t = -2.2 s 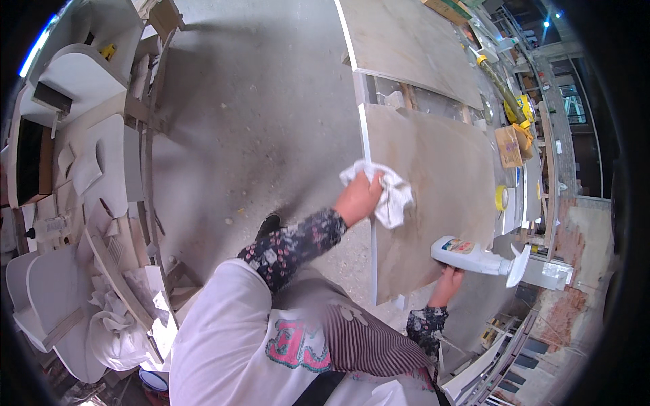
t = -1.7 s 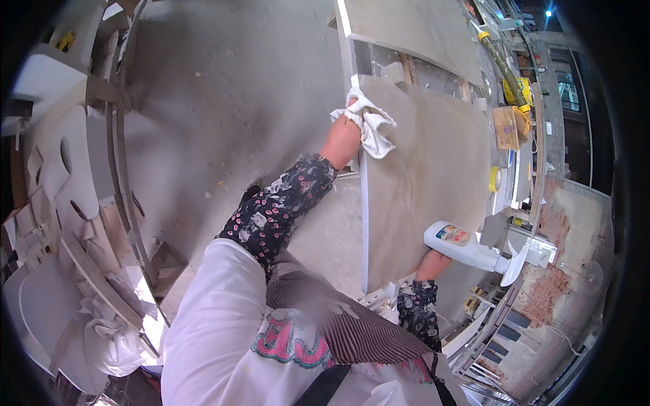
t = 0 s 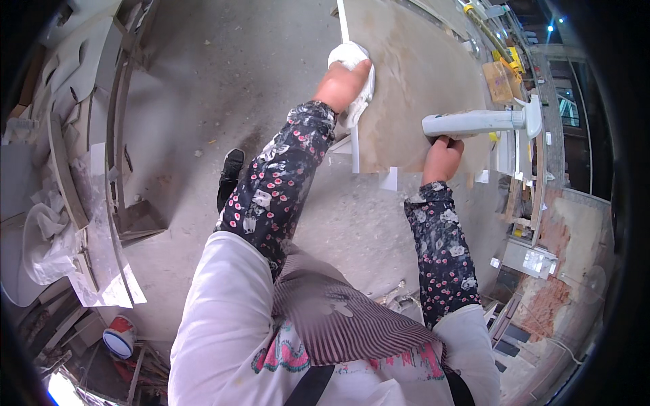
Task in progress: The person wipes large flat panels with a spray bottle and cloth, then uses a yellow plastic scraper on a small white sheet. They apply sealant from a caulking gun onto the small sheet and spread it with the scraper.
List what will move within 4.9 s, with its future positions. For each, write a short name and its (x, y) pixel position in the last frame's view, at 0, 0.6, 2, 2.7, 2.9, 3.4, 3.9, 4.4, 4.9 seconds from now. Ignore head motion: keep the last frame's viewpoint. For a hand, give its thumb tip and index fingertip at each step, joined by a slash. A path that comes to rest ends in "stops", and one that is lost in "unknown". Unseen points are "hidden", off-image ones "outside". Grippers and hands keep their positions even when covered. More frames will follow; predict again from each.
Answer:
white wiping cloth: (354, 73) (353, 156) (341, 40) (302, 33) (314, 108) (436, 8) (453, 76) stops
left hand: (364, 63)/(337, 69) (367, 165)/(346, 159) (358, 46)/(328, 28) (304, 32)/(304, 39) (319, 107)/(314, 111) (440, 23)/(443, 17) (361, 97)/(362, 97) (398, 195)/(396, 189) (440, 258)/(427, 249)
right hand: (446, 133)/(450, 135) (444, 130)/(447, 135) (438, 151)/(448, 148) (423, 163)/(437, 156) (424, 159)/(437, 155) (425, 157)/(432, 155) (424, 149)/(428, 148) (422, 177)/(417, 173) (401, 255)/(397, 250)

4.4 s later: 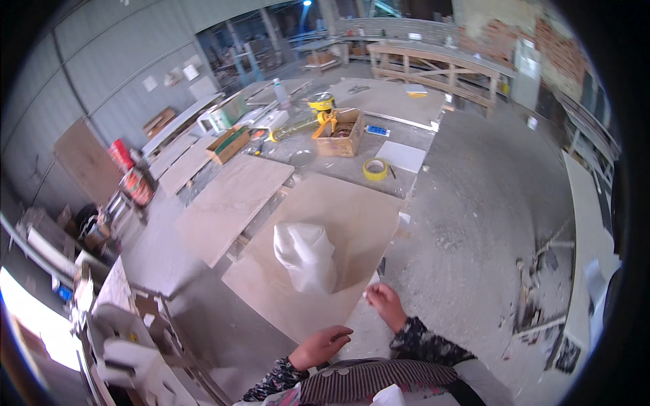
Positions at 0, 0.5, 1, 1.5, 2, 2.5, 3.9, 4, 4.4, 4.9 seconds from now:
left hand: (348, 340)/(352, 332) (439, 304)/(425, 313) (473, 215)/(464, 224) (487, 168)/(481, 174) (485, 126)/(482, 133) (469, 95)/(469, 100) (377, 73)/(378, 77) (368, 75)/(370, 79) (337, 73)/(336, 76) (269, 84)/(265, 88)
right hand: (370, 293)/(367, 293) (445, 311)/(441, 311) (488, 266)/(486, 267) (497, 226)/(496, 229) (502, 157)/(500, 160) (490, 132)/(490, 134) (389, 85)/(389, 87) (380, 85)/(380, 87) (341, 80)/(341, 82) (329, 92)/(329, 94)

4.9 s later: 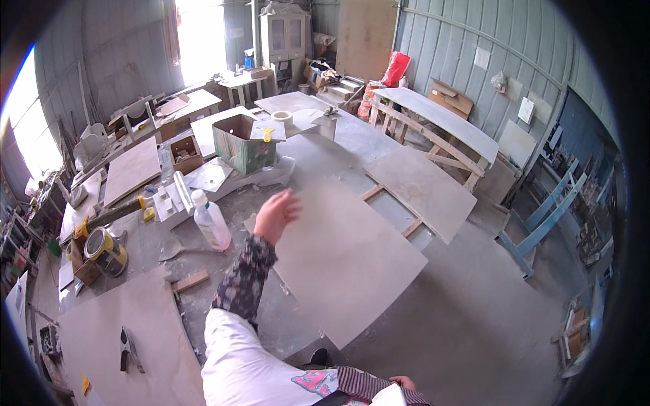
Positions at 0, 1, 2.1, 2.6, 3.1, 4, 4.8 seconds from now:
small white sheet: (268, 130) (268, 131) (265, 357) (260, 348) stops
yellow plastic scraper: (268, 134) (265, 136) (268, 371) (265, 363) (270, 367) (252, 365) (260, 361)
left hand: (286, 196)/(292, 193) (277, 145)/(279, 146) (287, 373)/(288, 368) (270, 372)/(280, 373) (301, 375)/(308, 376) (268, 370)/(271, 368) (269, 370)/(275, 371)
right hand: (389, 382)/(390, 380) (386, 365)/(386, 364) (389, 370)/(385, 368) (357, 378)/(353, 374) (293, 371)/(287, 359) (275, 363)/(277, 359) (280, 357)/(286, 357)

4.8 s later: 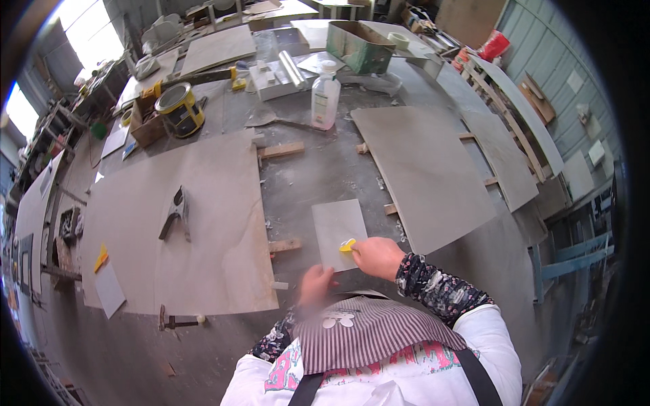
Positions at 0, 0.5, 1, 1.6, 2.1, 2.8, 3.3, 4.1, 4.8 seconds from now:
small white sheet: (340, 234) (340, 234) (342, 234) (344, 233) (346, 233) (348, 232) (350, 231) (288, 307) outside
yellow plastic scraper: (348, 246) (337, 237) (338, 250) (332, 232) (336, 226) (352, 231) (342, 213) (349, 241) (149, 374)
left hand: (332, 267)/(335, 270) (330, 268)/(331, 272) (334, 266)/(336, 267) (336, 264)/(338, 267) (338, 266)/(341, 266) (342, 265)/(344, 264) (343, 259)/(348, 265) (281, 337)/(289, 327) outside
right hand: (357, 252)/(360, 254) (346, 244)/(350, 245) (348, 258)/(352, 259) (340, 238)/(344, 241) (345, 235)/(350, 237) (360, 234)/(364, 237) (352, 219)/(355, 220) (373, 242)/(355, 255) (159, 380)/(160, 376)

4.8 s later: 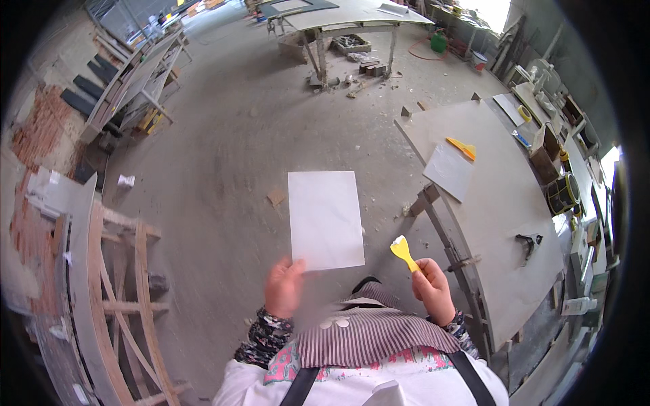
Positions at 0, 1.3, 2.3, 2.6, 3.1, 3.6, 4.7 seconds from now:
small white sheet: (325, 219) (469, 65) (511, 95) (511, 95) hidden hidden hidden
yellow plastic scraper: (404, 253) (458, 119) (496, 81) (496, 61) (500, 43) (514, 53) (532, 67)
white rag: hidden hidden (537, 76) (537, 76) (537, 76) (537, 76) (539, 61)
left hand: (300, 261)/(310, 255) (446, 57)/(448, 62) (484, 79)/(482, 85) (494, 60)/(496, 67) (498, 43)/(500, 47) (511, 53)/(512, 56) (532, 67)/(532, 69)
right hand: (414, 273)/(410, 269) (445, 110)/(448, 115) (488, 78)/(489, 79) (493, 61)/(491, 63) (510, 55)/(510, 58) (533, 77)/(535, 81) (539, 64)/(540, 65)

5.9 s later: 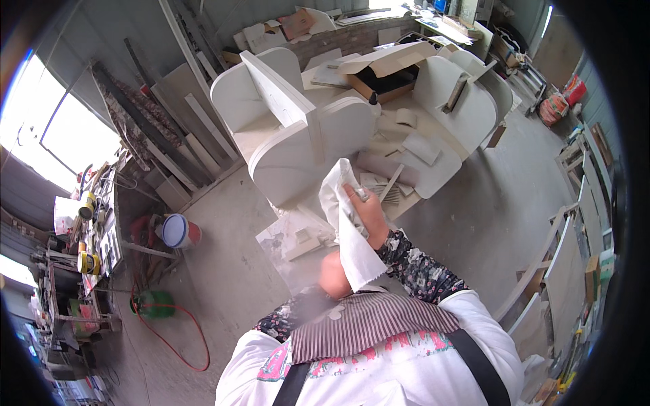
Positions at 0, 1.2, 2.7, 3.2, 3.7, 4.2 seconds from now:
yellow plastic scraper: hidden (338, 249) (321, 255) (295, 245) (400, 256) (376, 378)
white rag: (347, 218) (332, 218) (338, 209) (360, 200) stops
left hand: (362, 268)/(363, 255) (335, 257)/(339, 262) (309, 270)/(316, 279) (288, 265)/(302, 273) (350, 283)/(346, 299) (388, 374)/(379, 368)
right hand: (344, 188)/(343, 197) (355, 228)/(340, 196) (332, 204)/(341, 194) (320, 226)/(319, 222) (393, 270)/(379, 276) (374, 388)/(367, 388)

